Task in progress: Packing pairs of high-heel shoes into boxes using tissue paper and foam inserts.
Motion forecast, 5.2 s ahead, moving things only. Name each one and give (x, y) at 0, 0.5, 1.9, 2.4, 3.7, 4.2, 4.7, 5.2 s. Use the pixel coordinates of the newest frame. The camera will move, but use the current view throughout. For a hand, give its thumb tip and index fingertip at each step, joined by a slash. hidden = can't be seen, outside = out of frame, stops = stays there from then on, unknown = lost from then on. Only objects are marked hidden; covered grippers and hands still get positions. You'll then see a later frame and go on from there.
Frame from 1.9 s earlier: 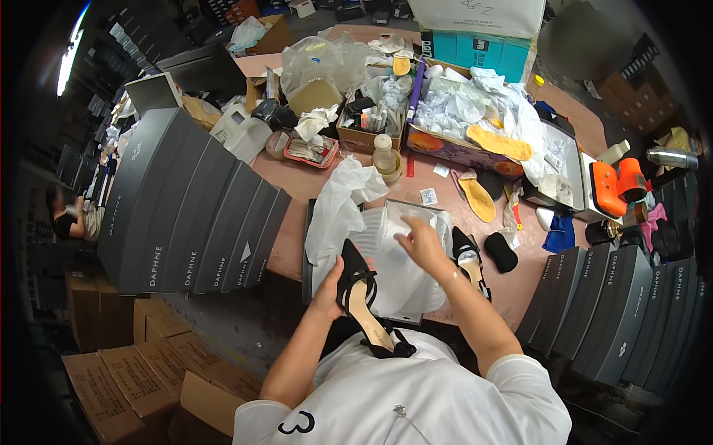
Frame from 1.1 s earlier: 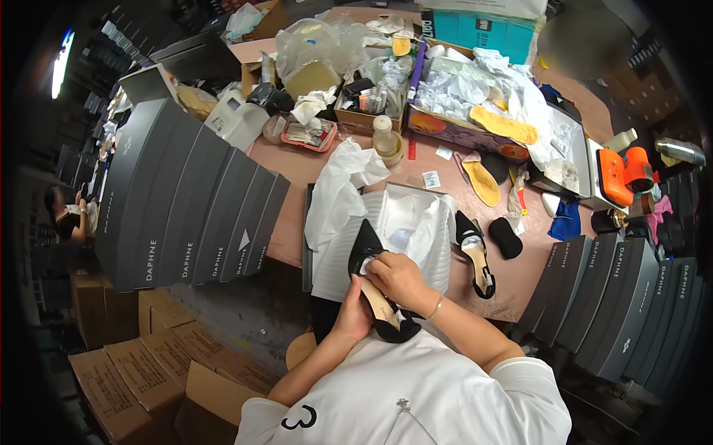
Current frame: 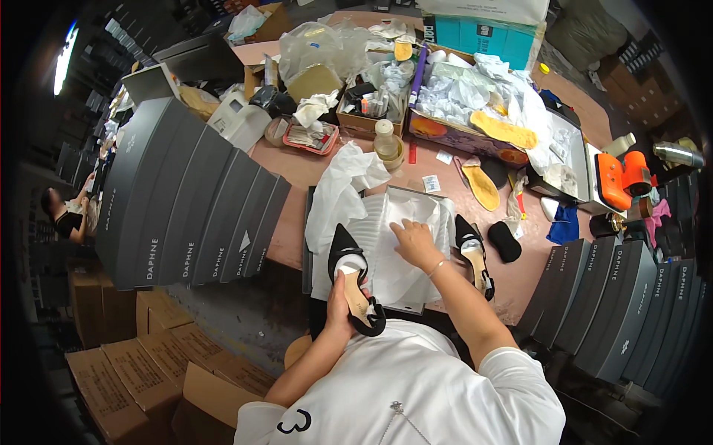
black high-heel shoe: (353, 280) (358, 252) (399, 271) (403, 259) (345, 239) (361, 242) (405, 260) (405, 251)
black polishing sponge: (504, 241) (504, 241) (504, 241) (500, 234) (396, 270) (386, 278) (401, 292) (505, 288)
small white toe insert: (350, 264) (371, 253) hidden hidden hidden hidden hidden (387, 238)
left hand: (338, 271)/(358, 273) (365, 271)/(358, 260) (386, 256)/(413, 259) (397, 257)/(400, 250) (344, 229)/(353, 210) (351, 245)/(373, 230) (394, 305)/(396, 297) (394, 267)/(388, 251)
right hand: (395, 248)/(389, 222) (370, 265)/(379, 254) (407, 318)/(404, 307) (494, 243)/(503, 229) (410, 286)/(394, 271) (400, 304)/(388, 284) (413, 278)/(412, 261) (502, 284)/(510, 273)

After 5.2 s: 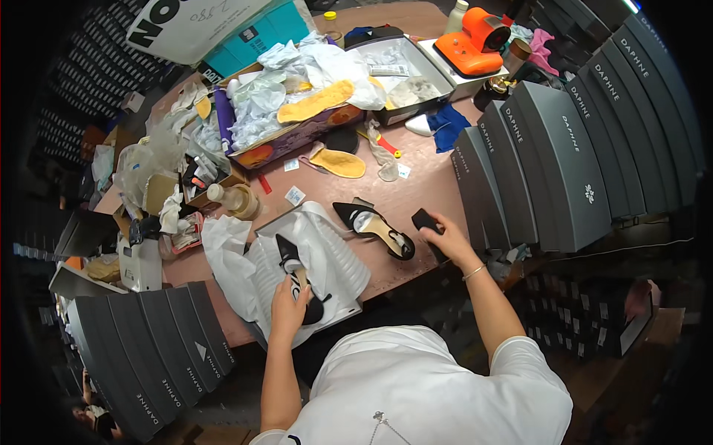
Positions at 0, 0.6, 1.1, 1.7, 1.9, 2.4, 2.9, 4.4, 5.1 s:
black high-heel shoe: (296, 276) (321, 282) (321, 282) (321, 282) (321, 282) (321, 282) (321, 282) (321, 282) (300, 265)
black high-heel shoe: (375, 227) (401, 196) (312, 278) (297, 314) (301, 299) (270, 326) (303, 269) hidden hidden
black polishing sponge: (428, 230) (468, 240) (349, 243) (364, 226) (379, 197) (378, 208) stops
white tissue shoe bag: (230, 261) (230, 261) (230, 261) (230, 261) (230, 261) (230, 261) (221, 246) (327, 257) (435, 212)
left hand: (312, 288)/(299, 278) (389, 223)/(386, 223) (331, 299)/(332, 295) (281, 287)/(302, 283) (270, 276)/(296, 268) (328, 333)/(323, 325) (249, 236)/(249, 225) (374, 326)/(393, 307) (344, 283)/(335, 268)
right hand: (420, 230)/(425, 213) (471, 244)/(468, 230) (363, 264)/(341, 255) (376, 238)/(364, 221) (380, 207)/(379, 182) (338, 327)/(306, 297) (355, 317)/(334, 296) (367, 271)/(352, 244) (424, 213)/(427, 188)

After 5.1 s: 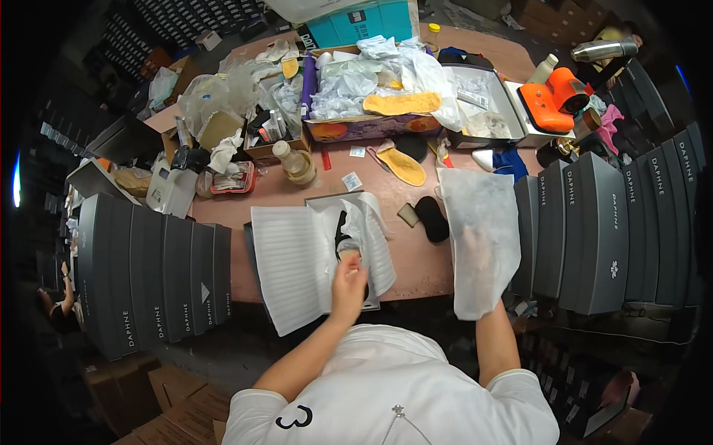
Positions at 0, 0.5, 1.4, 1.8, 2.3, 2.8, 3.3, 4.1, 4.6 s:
black high-heel shoe: (345, 245) (339, 255) (442, 230) (446, 231) (434, 228) (394, 240) (386, 241) (411, 237) (342, 251)
white tissue shoe bag: hidden (358, 222) (317, 168) (376, 232) (320, 220) (342, 254) (338, 254) (347, 264) (364, 232)
small white toe insert: (348, 246) (337, 247) hidden hidden hidden hidden hidden hidden (336, 237)
left hand: (373, 277)/(370, 261) (352, 283)/(350, 276) (302, 198)/(303, 184) (370, 271)/(371, 264) (314, 263)/(321, 253) (373, 256)/(380, 250) (365, 253)/(369, 257) (331, 261)/(334, 262) (336, 263)/(350, 261)
right hand: (464, 238)/(475, 217) (369, 316)/(368, 286) (491, 254)/(466, 242) (494, 258)/(472, 246) (485, 251)/(460, 239) (452, 259)/(425, 251) (443, 258)/(415, 249) (464, 254)/(433, 244) (364, 322)/(349, 284)

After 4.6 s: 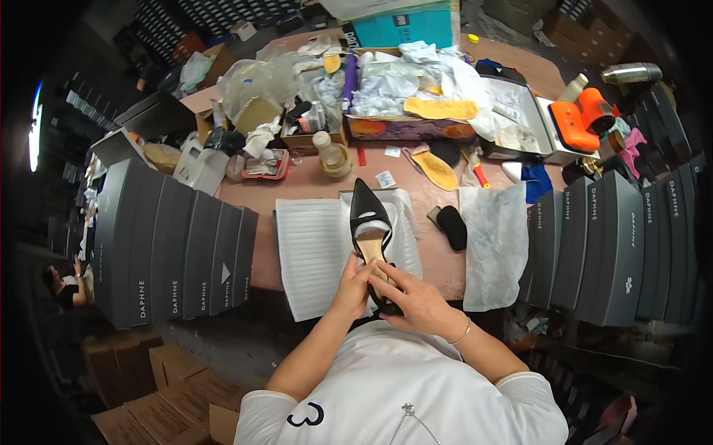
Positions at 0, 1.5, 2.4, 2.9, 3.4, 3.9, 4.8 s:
black high-heel shoe: (373, 245) (430, 301) (430, 255) hidden hidden hidden hidden
white tissue shoe bag: (397, 228) (369, 227) (378, 232) (413, 222) (436, 235) (347, 187) (366, 246)
left hand: (366, 256)/(379, 256) (353, 222)/(346, 225) (373, 236)/(382, 222) (440, 274)/(443, 260) (440, 340)/(452, 308) (368, 215)/(335, 189) (324, 243)/(303, 212)
right hand: (389, 317)/(379, 277) (512, 308)/(472, 308) (479, 252)/(451, 252) (454, 266)/(435, 255) (426, 242)/(419, 227) (434, 286)/(400, 280) (368, 275)/(370, 268)

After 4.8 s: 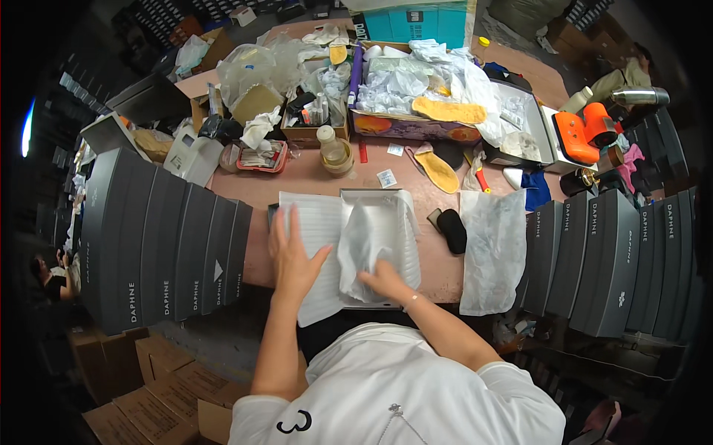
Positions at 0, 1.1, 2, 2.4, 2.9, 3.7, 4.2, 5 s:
white tissue shoe bag: (492, 250) (492, 250) (515, 228) (375, 247) (356, 226) (350, 233) hidden hidden
white ribbed foam sheet: (319, 250) (373, 235) (366, 222) (366, 222) (366, 222) (400, 239) (344, 234) (318, 224)
grey DAPHNE shoebox lid: (273, 228) (273, 228) (273, 228) (273, 228) (273, 228) (273, 228) (296, 256) (366, 244)
left hand: (321, 244)/(301, 212) (366, 276)/(362, 262) (425, 211)/(432, 226) (356, 255)/(345, 219) (377, 248)/(357, 239) (365, 254)/(349, 238) (326, 283)/(321, 277) (327, 278)/(325, 263)
right hand: (365, 276)/(366, 269) (369, 214)/(365, 201) (519, 202)/(518, 187) (425, 296)/(398, 288) (368, 263)/(381, 242) (432, 252)/(431, 244) (344, 285)/(336, 238) (387, 239)/(391, 225)

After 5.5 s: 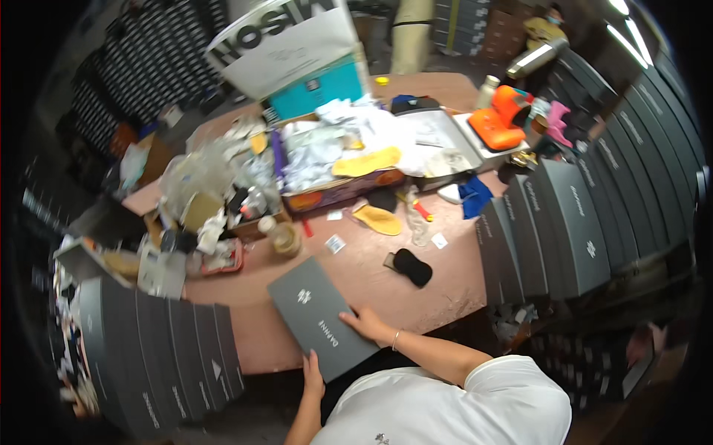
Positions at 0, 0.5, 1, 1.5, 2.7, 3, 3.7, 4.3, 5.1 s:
grey shoebox base: (328, 326) (417, 267) (491, 254) (581, 231) (581, 231) (581, 231) (581, 231) (581, 231) hidden
grey DAPHNE shoebox lid: (323, 317) (415, 257) (610, 207) stops
grey shoebox base: (128, 356) (128, 356) (128, 356) (165, 337) (339, 305) stops
grey DAPHNE shoebox lid: (95, 354) (95, 354) (95, 354) (128, 340) (282, 342) (264, 340) stops
white ribbed foam sheet: hidden hidden hidden hidden (336, 297) (340, 299) (281, 322) (272, 298) (272, 298)
white tissue shoe bag: hidden hidden hidden hidden hidden hidden (334, 301) (326, 354) (266, 341)
left hand: (309, 350)/(310, 341) (375, 350)/(375, 306) (265, 382)/(219, 334) (121, 381)/(115, 366) (273, 332)/(262, 318) (349, 348)/(344, 350) (310, 338)/(293, 327) (291, 344)/(296, 334) (213, 350)/(218, 335)
right hand: (341, 313)/(345, 305) (469, 300)/(472, 256) (456, 359)/(433, 321) (183, 353)/(183, 318) (359, 320)/(355, 312) (374, 308)/(375, 305) (333, 329)/(345, 323) (314, 340)/(305, 326) (370, 285)/(379, 258)

